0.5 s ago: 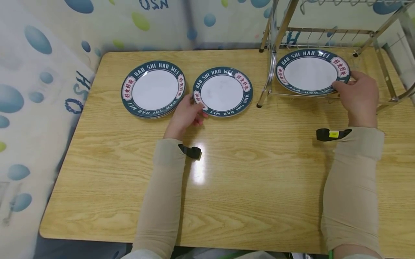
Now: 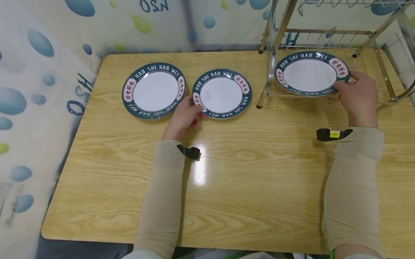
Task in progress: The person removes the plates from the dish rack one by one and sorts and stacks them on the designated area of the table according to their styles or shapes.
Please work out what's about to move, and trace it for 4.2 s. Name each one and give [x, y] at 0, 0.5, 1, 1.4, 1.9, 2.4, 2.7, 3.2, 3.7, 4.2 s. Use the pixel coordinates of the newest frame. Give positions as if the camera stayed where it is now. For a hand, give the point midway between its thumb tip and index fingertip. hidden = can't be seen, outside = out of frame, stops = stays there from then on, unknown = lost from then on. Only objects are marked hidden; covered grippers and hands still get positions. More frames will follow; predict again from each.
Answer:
left hand: [195, 101] [195, 101] [196, 103] [196, 99] [194, 97] [193, 95] [192, 91] [200, 88] [206, 88] [213, 88]
right hand: [340, 76] [340, 75] [342, 73] [344, 71] [348, 68] [346, 67] [345, 67] [346, 65] [341, 65] [339, 64]

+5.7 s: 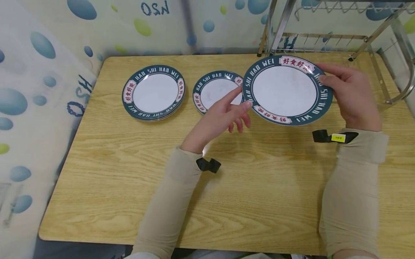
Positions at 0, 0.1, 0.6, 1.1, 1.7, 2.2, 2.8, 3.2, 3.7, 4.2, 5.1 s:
white plate with teal lettered rim: [287, 91] [287, 91] [286, 90] [275, 89] [266, 88] [256, 85] [240, 83] [229, 82] [221, 85] stops
left hand: [245, 94] [245, 94] [246, 93] [239, 87] [228, 82] [216, 79] [202, 76] [193, 73] [189, 76] [186, 83] [187, 86]
right hand: [316, 70] [315, 70] [314, 71] [304, 74] [296, 74] [289, 75] [271, 77] [258, 78] [248, 81] [247, 81] [241, 88]

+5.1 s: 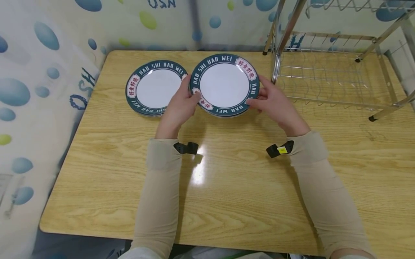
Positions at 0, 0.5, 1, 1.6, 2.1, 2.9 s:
white plate with teal lettered rim: [224, 85] [224, 86] [225, 89] [225, 93] stops
left hand: [191, 82] [193, 86] [193, 90] [196, 93] [196, 95] [201, 104]
right hand: [246, 86] [245, 86] [243, 92] [242, 97] stops

